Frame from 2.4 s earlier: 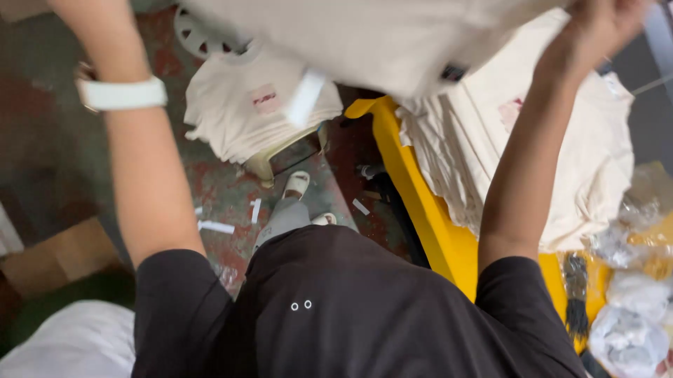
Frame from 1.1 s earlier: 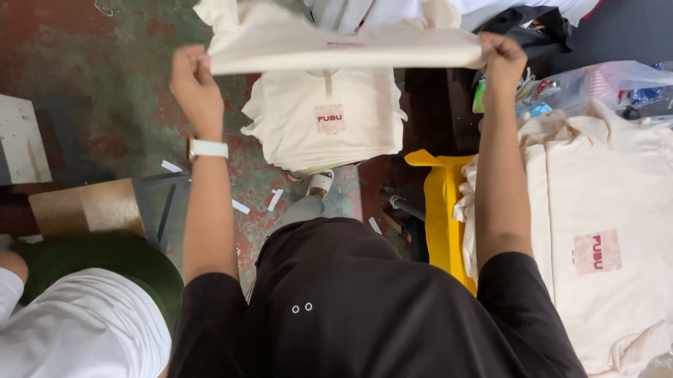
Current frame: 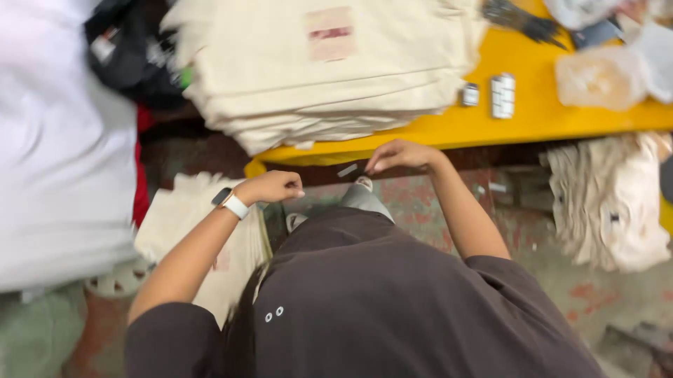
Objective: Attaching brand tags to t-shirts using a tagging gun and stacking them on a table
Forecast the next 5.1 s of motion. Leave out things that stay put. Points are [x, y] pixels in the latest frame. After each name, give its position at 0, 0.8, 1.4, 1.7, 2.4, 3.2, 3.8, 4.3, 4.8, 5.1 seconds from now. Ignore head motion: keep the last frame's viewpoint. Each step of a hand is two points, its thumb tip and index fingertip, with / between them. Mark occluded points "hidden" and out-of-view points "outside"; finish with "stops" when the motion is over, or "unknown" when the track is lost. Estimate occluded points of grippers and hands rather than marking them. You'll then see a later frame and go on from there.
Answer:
small barcode tag: [470, 94] [493, 76] [537, 61] [549, 45] [546, 21] [524, 43] [529, 59] [525, 36] [520, 6] [468, 16]
long white tag with black borders: [503, 96] [503, 96] [510, 94] [512, 88] [502, 69] [487, 80] [492, 92] [477, 76] [459, 55] [445, 40]
black tag string: hidden hidden hidden hidden hidden hidden [526, 34] [560, 1] [610, 9] outside
bundle of black tag strings: [520, 21] [520, 21] [520, 21] [520, 21] [520, 21] [492, 13] [498, 13] stops
left hand: [307, 192]/[301, 193] [496, 110]/[491, 98] [510, 76]/[507, 74] [526, 58]/[522, 56] [522, 37]/[521, 26] [509, 51]/[508, 47] [518, 65]/[516, 62] [558, 29]/[556, 32] [506, 9]/[517, 9] [459, 13]/[464, 7]
right hand: [376, 168]/[370, 165] [486, 82]/[487, 78] [520, 75]/[524, 66] [538, 49]/[537, 48] [564, 31]/[565, 27] [490, 42]/[499, 14] [534, 33]/[538, 26] [562, 0]/outside [600, 13]/[597, 9] outside

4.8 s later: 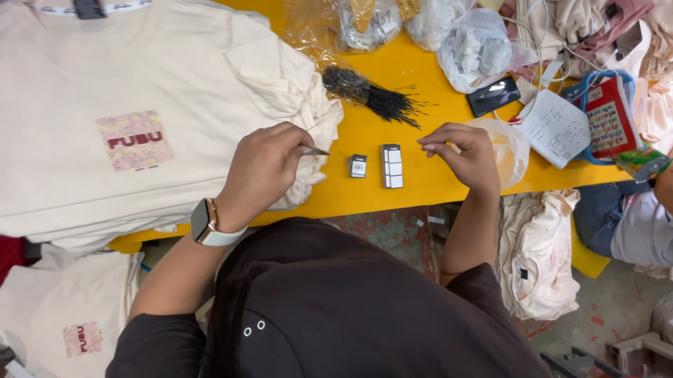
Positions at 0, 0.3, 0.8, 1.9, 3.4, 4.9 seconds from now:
small barcode tag: [313, 151] [267, 158] [169, 149] [106, 117] [133, 89] [133, 70]
long white tag with black borders: [289, 172] [258, 166] [159, 164] [102, 135] [112, 108] hidden
black tag string: [429, 145] [280, 101] [224, 102] [55, 133] [131, 45] [101, 40]
left hand: [304, 150]/[314, 151] [245, 157]/[247, 152] [132, 149]/[127, 139] [39, 110]/[40, 99] [85, 12]/[84, 15] [143, 99]/[141, 104]
right hand: [421, 146]/[416, 143] [303, 126]/[282, 123] [224, 105]/[213, 103] [55, 104]/[53, 107] [115, 14]/outside [65, 12]/outside

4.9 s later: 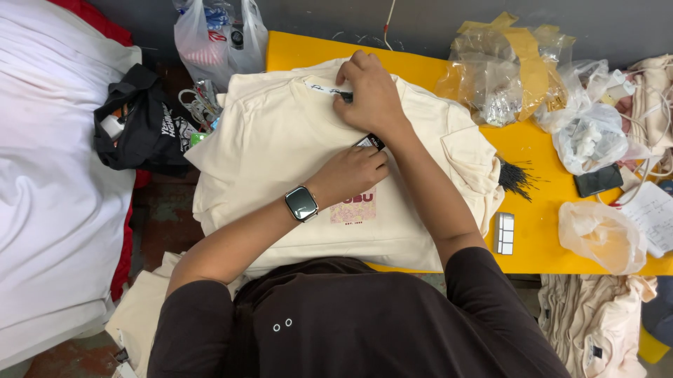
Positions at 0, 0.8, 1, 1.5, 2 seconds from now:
small barcode tag: [369, 144] [344, 131] [343, 131] [343, 135] [350, 142]
black tag string: [361, 121] [340, 105] [338, 106] [332, 118] [335, 123]
left hand: [374, 169]/[374, 174] [333, 111]/[336, 113] [333, 112]/[339, 114] [335, 120]/[338, 125] [238, 207]/[228, 212]
right hand: [341, 96]/[341, 85] [343, 102]/[338, 86] [342, 102]/[336, 87] [334, 112]/[326, 111] [453, 182]/[472, 141]

